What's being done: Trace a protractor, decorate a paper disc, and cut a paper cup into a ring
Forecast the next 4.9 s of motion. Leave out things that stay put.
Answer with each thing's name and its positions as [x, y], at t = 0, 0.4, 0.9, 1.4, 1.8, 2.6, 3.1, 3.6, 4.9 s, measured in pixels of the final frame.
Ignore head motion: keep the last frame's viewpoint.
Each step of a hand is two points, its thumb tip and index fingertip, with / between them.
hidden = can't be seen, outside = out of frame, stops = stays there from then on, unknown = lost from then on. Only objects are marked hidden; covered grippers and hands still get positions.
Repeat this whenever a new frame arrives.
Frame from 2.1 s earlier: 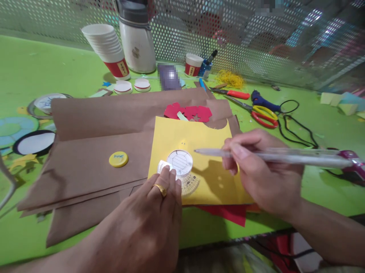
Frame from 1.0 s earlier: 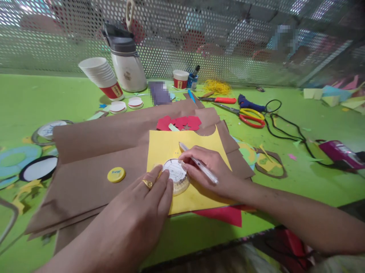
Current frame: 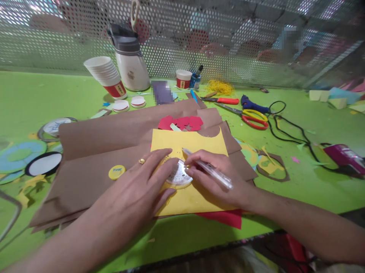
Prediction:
white pen: [208, 168] [232, 139] [228, 141] [229, 142] [229, 142] [229, 140] [227, 142] [226, 142] [220, 161]
clear plastic protractor: [179, 174] [192, 137] [190, 143] [190, 144] [189, 145] [193, 141] [192, 145] [191, 145] [182, 173]
left hand: [166, 183]/[178, 165] [176, 180]/[171, 143] [176, 175]/[171, 141] [177, 176]/[172, 140] [179, 177]/[171, 141] [175, 175]/[172, 142] [176, 175]/[174, 144] [177, 177]/[172, 147] [172, 186]/[162, 156]
right hand: [187, 171]/[184, 170] [206, 141]/[209, 138] [202, 145]/[204, 142] [204, 145]/[205, 140] [203, 145]/[205, 141] [206, 141]/[207, 138] [204, 144]/[205, 142] [204, 145]/[204, 142] [195, 168]/[195, 165]

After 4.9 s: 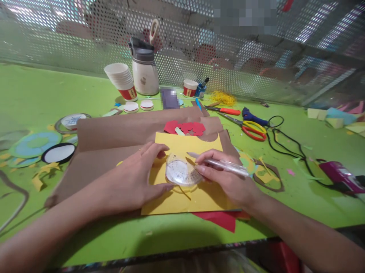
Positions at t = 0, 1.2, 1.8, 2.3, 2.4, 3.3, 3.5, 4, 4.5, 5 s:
white pen: [219, 164] [209, 178] [207, 174] [210, 175] [210, 174] [208, 173] [207, 173] [208, 174] [208, 176] [208, 177]
clear plastic protractor: [184, 172] [180, 182] [179, 177] [179, 177] [180, 177] [181, 173] [181, 174] stops
left hand: [173, 183]/[166, 155] [175, 192]/[180, 169] [174, 187]/[179, 164] [174, 186]/[176, 163] [174, 185]/[177, 161] [174, 178]/[179, 166] [179, 188]/[180, 184] [179, 188]/[180, 184] [176, 182]/[179, 179] [179, 185]/[179, 176]
right hand: [196, 169]/[196, 166] [193, 178]/[190, 180] [191, 176]/[188, 177] [192, 176]/[188, 176] [192, 175]/[188, 174] [192, 173]/[188, 173] [191, 173]/[187, 173] [191, 173]/[187, 175] stops

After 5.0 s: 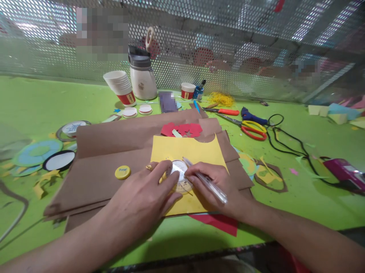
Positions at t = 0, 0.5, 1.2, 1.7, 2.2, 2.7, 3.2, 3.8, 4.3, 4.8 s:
white pen: [205, 180] [206, 180] [206, 183] [205, 185] [193, 173] [189, 190] stops
clear plastic protractor: [181, 180] [180, 178] [180, 179] [179, 180] [178, 181] [181, 180] [188, 186] hidden hidden hidden
folded brown paper sheets: [119, 153] [119, 153] [119, 153] [119, 153] [119, 153] [119, 153] [119, 150] [123, 147] [126, 144] [127, 141]
left hand: [178, 189]/[178, 179] [178, 189]/[176, 179] [177, 189]/[178, 174] [178, 190]/[181, 179] [178, 191]/[178, 179] [178, 191]/[179, 178] [183, 191]/[189, 175] [188, 198]/[199, 180] [188, 196]/[198, 179] [187, 192]/[197, 177]
right hand: [190, 178]/[186, 181] [190, 178]/[185, 180] [187, 178]/[183, 180] [187, 177]/[182, 181] [196, 169]/[182, 166] [198, 158]/[186, 156] [170, 118]/[169, 114] [175, 125]/[175, 118] [179, 128]/[175, 119] [184, 119]/[178, 112]

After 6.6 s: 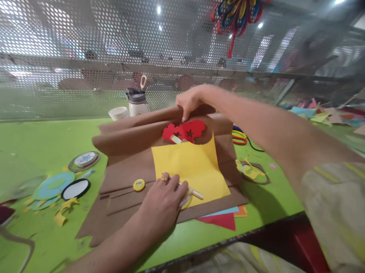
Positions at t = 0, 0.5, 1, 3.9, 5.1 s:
left hand: [181, 196]/[183, 192] [179, 200]/[183, 191] [179, 200]/[184, 190] [180, 199]/[183, 192] [180, 203]/[182, 196]

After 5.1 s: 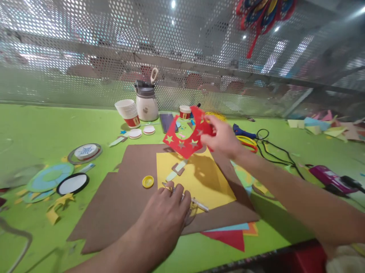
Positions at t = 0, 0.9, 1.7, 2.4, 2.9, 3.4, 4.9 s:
clear plastic protractor: [191, 212] [195, 205] [196, 211] stops
red paper with star cutouts: [188, 137] hidden hidden [203, 122] [189, 131] hidden [183, 140]
flat brown paper sheet: [131, 193] [131, 193] [131, 193] [133, 200] [136, 202] [134, 207] [132, 204]
left hand: [183, 210]/[186, 202] [178, 209]/[184, 199] [185, 222]/[185, 187] [176, 152]/[176, 144] [178, 155]/[173, 147] [176, 156]/[174, 150] [167, 150]/[176, 145]

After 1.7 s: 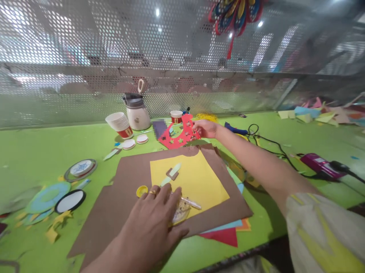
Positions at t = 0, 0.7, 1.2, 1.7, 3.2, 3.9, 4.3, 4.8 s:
clear plastic protractor: [180, 212] [180, 212] [180, 212] [180, 212] [180, 212] [180, 212] [169, 212] [170, 216]
red paper with star cutouts: hidden [194, 125] [181, 135] hidden [177, 145] stops
flat brown paper sheet: [125, 201] [132, 211] [134, 212] [133, 217] [131, 214] [129, 213] [122, 196] [122, 196]
left hand: [180, 226]/[179, 192] [170, 158]/[169, 151] [171, 161]/[166, 154] [169, 162]/[168, 156] [160, 158]/[169, 152] [158, 157]/[161, 155] [170, 220]/[158, 209] [179, 221]/[176, 192]

